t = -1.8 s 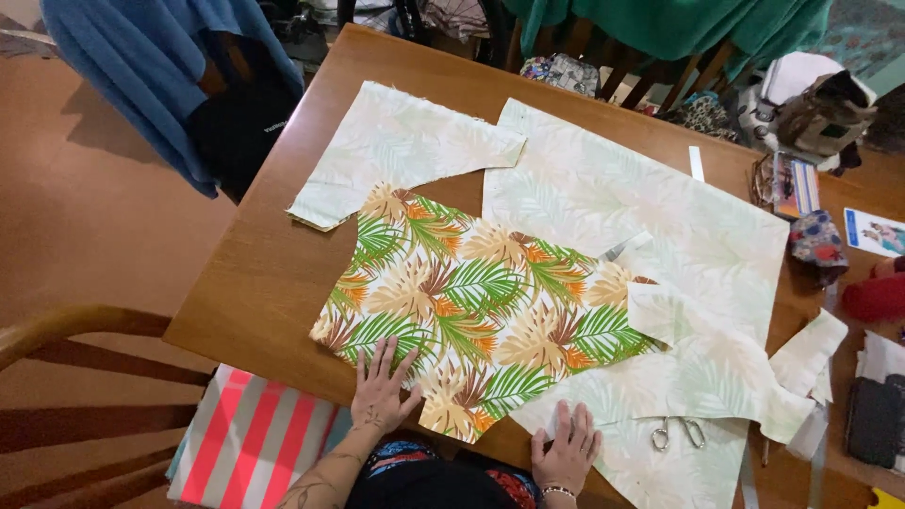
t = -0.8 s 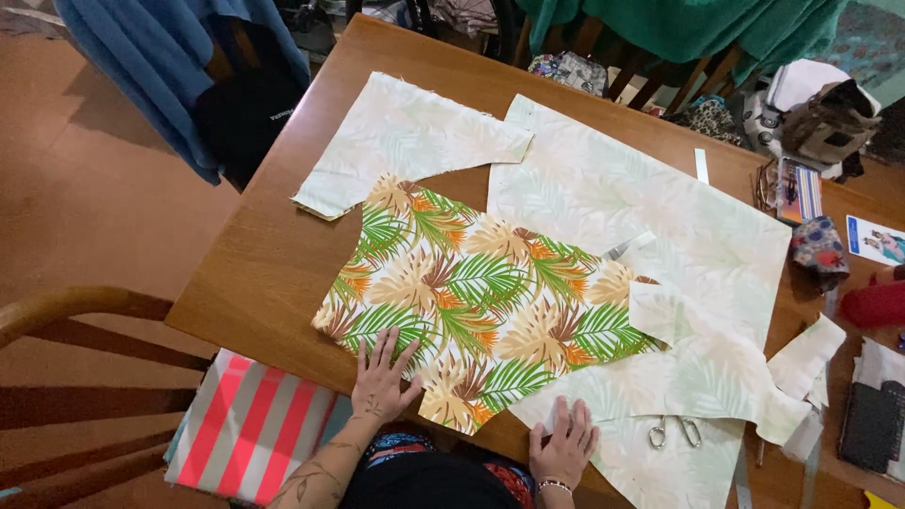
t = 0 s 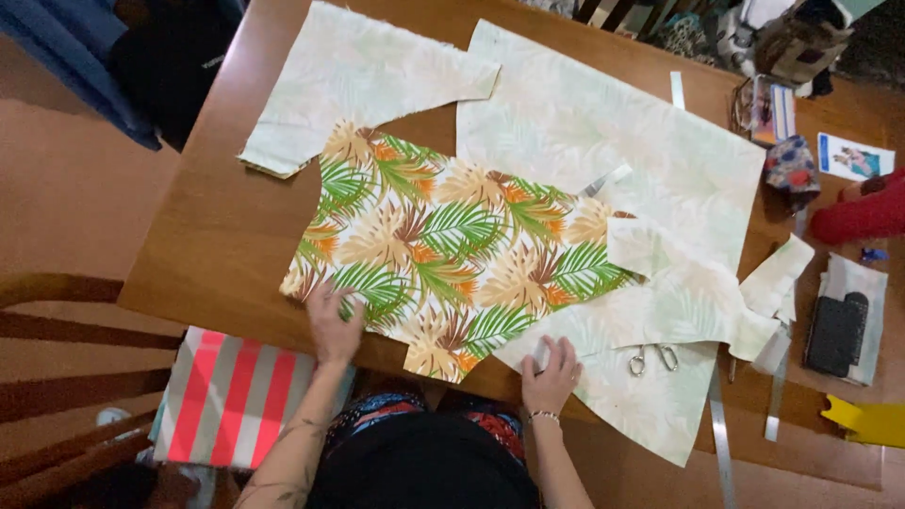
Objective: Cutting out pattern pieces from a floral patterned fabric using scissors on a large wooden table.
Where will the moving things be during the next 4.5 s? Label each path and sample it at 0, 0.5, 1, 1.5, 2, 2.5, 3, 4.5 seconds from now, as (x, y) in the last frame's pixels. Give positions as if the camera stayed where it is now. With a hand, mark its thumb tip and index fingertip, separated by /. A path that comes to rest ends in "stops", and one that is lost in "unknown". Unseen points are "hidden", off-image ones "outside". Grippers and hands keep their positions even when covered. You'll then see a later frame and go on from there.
bright tropical leaf print fabric piece: (450, 245) (448, 244) (426, 244) (379, 241) (385, 237) (380, 239) (378, 241) (358, 222)
pale curved fabric pattern piece: (662, 298) (662, 298) (661, 296) (654, 284) (647, 283) (657, 280) (630, 276) (483, 259)
left hand: (358, 301)/(356, 290) (300, 280)/(286, 274) (269, 267)/(260, 258) (271, 284)/(252, 297) (269, 292)/(262, 307) (273, 288)/(262, 302) (286, 290)/(244, 300) (378, 273)/(364, 272)
right hand: (529, 358)/(544, 340) (520, 324)/(529, 323) (517, 334)/(521, 326) (614, 329)/(616, 333) (609, 337)/(613, 339) (613, 324)/(622, 331) (626, 295)/(644, 266) (544, 275)/(577, 235)

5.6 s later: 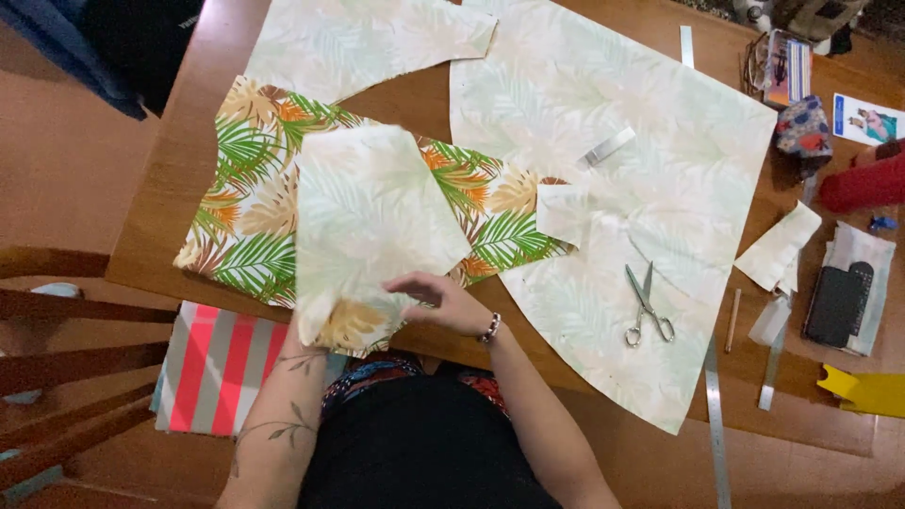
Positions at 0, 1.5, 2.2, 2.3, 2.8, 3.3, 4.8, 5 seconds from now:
pale curved fabric pattern piece: (375, 226) (451, 220) (456, 217) (456, 217) (464, 215) (464, 216) (449, 208) (445, 210)
left hand: (317, 269)/(346, 266) (358, 248)/(357, 241) (355, 243)/(348, 244) (358, 241)/(350, 242) (364, 238)/(356, 239) (339, 299)/(330, 292) (335, 303)/(326, 291) (332, 311)/(324, 300)
right hand: (397, 317)/(385, 288) (546, 255)/(556, 243) (580, 240)/(589, 244) (579, 243)/(591, 247) (585, 251)/(594, 254) (583, 251)/(594, 252) (567, 236)/(597, 235) (564, 236)/(593, 238)

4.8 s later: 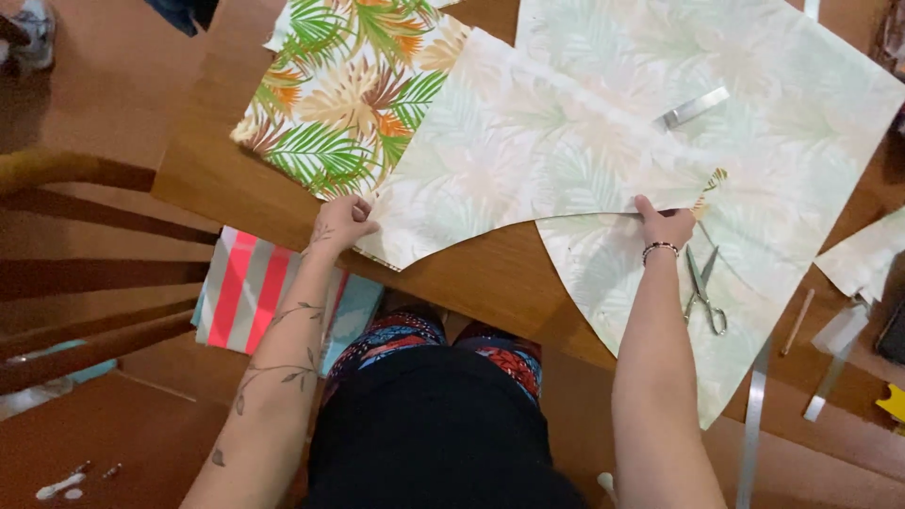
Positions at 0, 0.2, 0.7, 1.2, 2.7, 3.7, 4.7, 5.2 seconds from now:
left hand: (376, 227)/(369, 214) (372, 234)/(366, 221) (369, 233)/(363, 221) (365, 235)/(362, 220) (368, 233)/(357, 206) (498, 221)/(489, 181) (408, 243)/(406, 231) (417, 259)/(413, 249)
right hand: (629, 202)/(661, 208) (625, 202)/(657, 210) (631, 202)/(648, 205) (624, 196)/(645, 202) (624, 209)/(666, 214) (571, 201)/(595, 170) (541, 215)/(547, 196) (442, 257)/(411, 242)

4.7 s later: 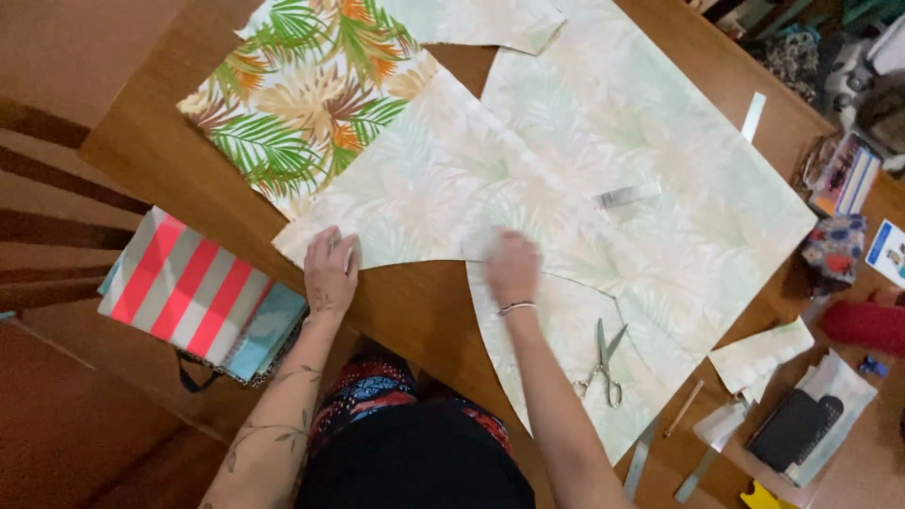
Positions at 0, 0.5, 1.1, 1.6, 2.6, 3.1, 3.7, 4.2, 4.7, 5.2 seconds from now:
left hand: (353, 253)/(354, 240) (357, 270)/(356, 260) (354, 268)/(355, 252) (345, 258)/(349, 238) (356, 247)/(360, 237) (356, 243)/(364, 231) (371, 235)/(370, 210) (384, 256)/(384, 221) (393, 262)/(386, 214) (388, 250)/(384, 210)
right hand: (491, 254)/(500, 238) (386, 273)/(358, 252) (440, 182)/(447, 148) (498, 231)/(543, 219) (513, 223)/(562, 220) (451, 193)/(452, 159) (415, 287)/(393, 266) (429, 293)/(424, 285) (539, 339)/(572, 341) (533, 340)/(566, 340)

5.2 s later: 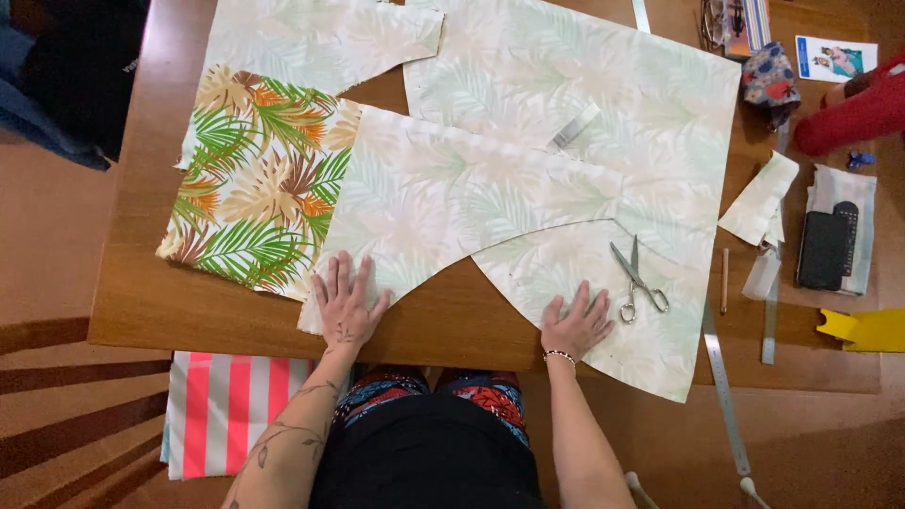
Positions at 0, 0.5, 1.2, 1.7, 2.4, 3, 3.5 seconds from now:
left hand: (389, 290)/(368, 257) (375, 281)/(368, 255) (377, 281)/(371, 255) (373, 277)/(368, 258) (359, 290)/(359, 278) (365, 323)/(374, 311) (359, 318)/(368, 306)
right hand: (557, 299)/(585, 284) (559, 299)/(587, 283) (560, 299)/(588, 283) (560, 299)/(587, 283) (563, 297)/(590, 281) (519, 244)/(518, 245) (551, 208)/(562, 224)

